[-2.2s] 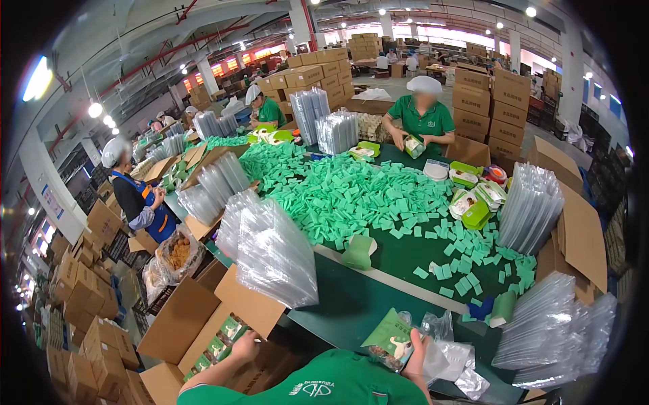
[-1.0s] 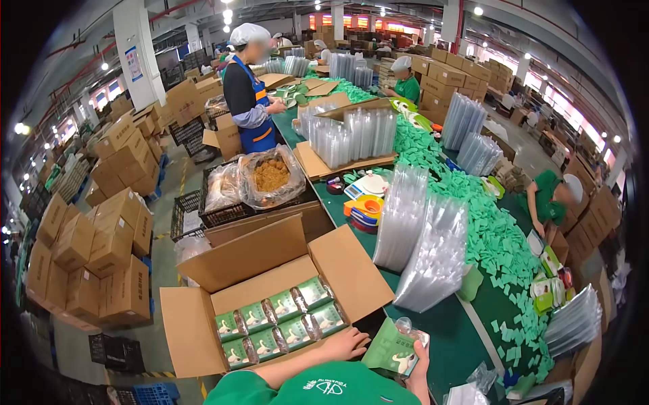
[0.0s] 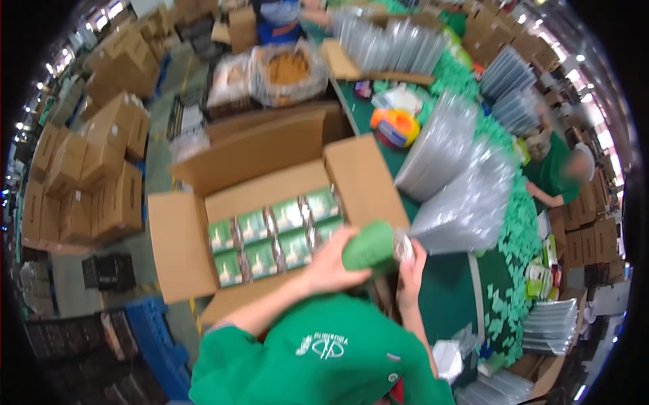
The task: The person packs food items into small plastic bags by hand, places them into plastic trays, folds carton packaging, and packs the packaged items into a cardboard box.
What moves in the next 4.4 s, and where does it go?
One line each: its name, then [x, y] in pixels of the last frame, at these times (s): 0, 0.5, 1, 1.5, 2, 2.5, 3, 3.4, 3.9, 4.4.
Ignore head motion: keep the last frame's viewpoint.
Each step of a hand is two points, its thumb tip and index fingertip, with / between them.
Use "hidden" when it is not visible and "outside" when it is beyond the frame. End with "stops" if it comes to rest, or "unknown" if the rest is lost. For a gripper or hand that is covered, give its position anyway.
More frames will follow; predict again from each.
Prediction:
green-sleeved food package: [375, 248] [278, 192] [306, 173] [305, 163] [307, 174] [317, 176] stops
left hand: [366, 273]/[360, 238] [275, 208]/[266, 183] [291, 196]/[294, 171] [304, 169]/[291, 152] [306, 168]/[297, 171] [312, 180]/[301, 170] [485, 249]/[496, 248] [484, 242]/[484, 238] [493, 214]/[493, 212] [474, 330]/[482, 332]
right hand: [403, 269]/[412, 250] [365, 278]/[369, 266] [364, 271]/[367, 264] [364, 265]/[366, 258] [363, 264]/[370, 253] [402, 319]/[402, 319] [427, 330]/[428, 330] [454, 344]/[454, 343] [429, 332]/[429, 331] [434, 344]/[433, 344]

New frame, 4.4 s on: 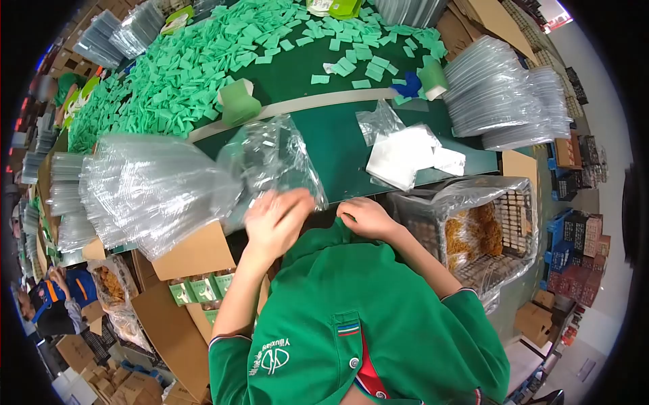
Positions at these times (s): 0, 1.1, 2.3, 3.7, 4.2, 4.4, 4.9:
clear plastic clamshell tray: [272, 167] [319, 130] stops
small clear plastic bag: [378, 122] [378, 122] [377, 95] [420, 184] [387, 207] [381, 206] [416, 181]
left hand: [304, 207]/[308, 200] [323, 160]/[322, 139] [290, 193]/[288, 180] [401, 190]/[395, 169] [393, 214]/[382, 215] [376, 194]/[371, 201] [402, 184]/[402, 187]
right hand: [345, 216]/[345, 216] [381, 137]/[383, 129] [394, 99]/[396, 101] [459, 189]/[456, 192] [400, 195]/[415, 204] [410, 193]/[422, 203] [436, 189]/[431, 192]

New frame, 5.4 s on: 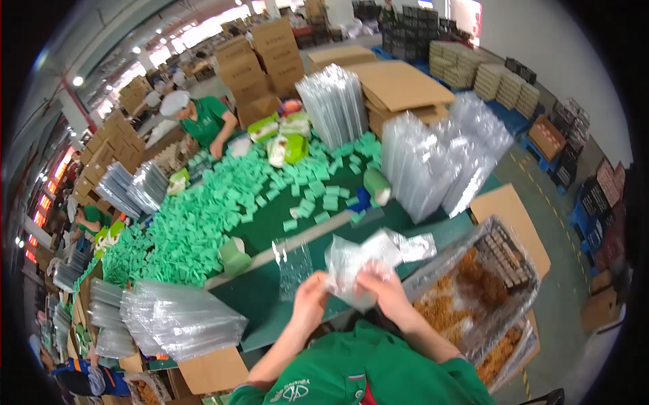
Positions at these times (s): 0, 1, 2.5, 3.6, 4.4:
clear plastic clamshell tray: [293, 268] [293, 268] [293, 268] [307, 276] [305, 278]
small clear plastic bag: [353, 271] [354, 290] [447, 309] [433, 322] [436, 312]
left hand: [325, 281]/[332, 279] [344, 279]/[344, 289] [322, 292]/[324, 288] [314, 299]/[315, 292] [311, 300]/[312, 292]
right hand: [361, 276]/[360, 278] [365, 290]/[368, 293] [433, 312]/[440, 313] [418, 329]/[410, 324] [421, 316]/[415, 307]

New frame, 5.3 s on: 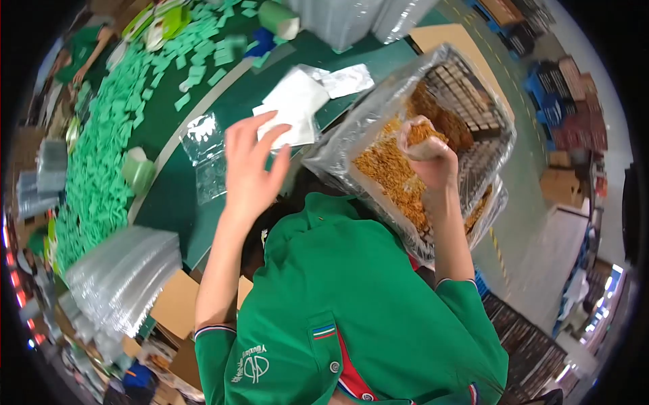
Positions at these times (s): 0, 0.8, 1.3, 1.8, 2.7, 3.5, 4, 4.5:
small clear plastic bag: [422, 142] [392, 174] [339, 149] [333, 159] [224, 183] [219, 173] [217, 168] [208, 164]
handful of golden-brown food: [422, 135] [376, 177] [331, 167] [333, 180] [226, 186] [220, 175] [217, 170] [208, 164]
left hand: [282, 149]/[287, 130] [389, 192]/[389, 157] [312, 131]/[337, 127] [335, 150]/[329, 136] [212, 173]/[213, 167] [226, 161]/[218, 160] [222, 172]/[209, 158] [214, 172]/[199, 157]
right hand: [433, 142]/[417, 123] [452, 133]/[463, 137] [347, 173]/[350, 123] [320, 158]/[309, 145] [228, 172]/[217, 157] [269, 163]/[267, 154] [267, 152]/[265, 141] [286, 78]/[282, 71]

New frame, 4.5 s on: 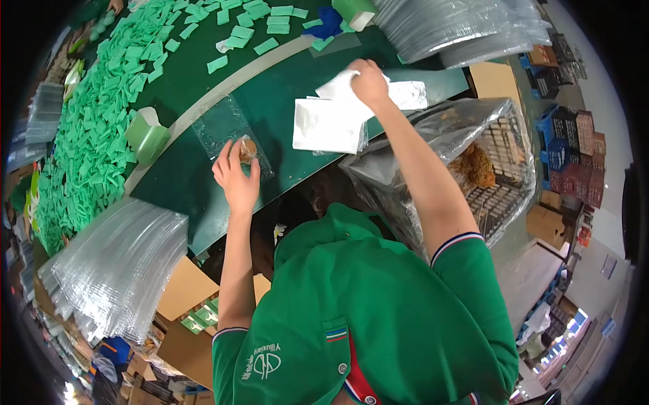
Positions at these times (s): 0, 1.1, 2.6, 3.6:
small clear plastic bag: [343, 88] [385, 51] [343, 153] [344, 202]
left hand: [253, 161]/[240, 141] [254, 183]/[251, 168] [317, 238]/[323, 169] [355, 249]/[363, 231]
right hand: [354, 76]/[351, 67] [405, 46]/[409, 42] [440, 179]/[447, 173] [405, 251]/[402, 241]

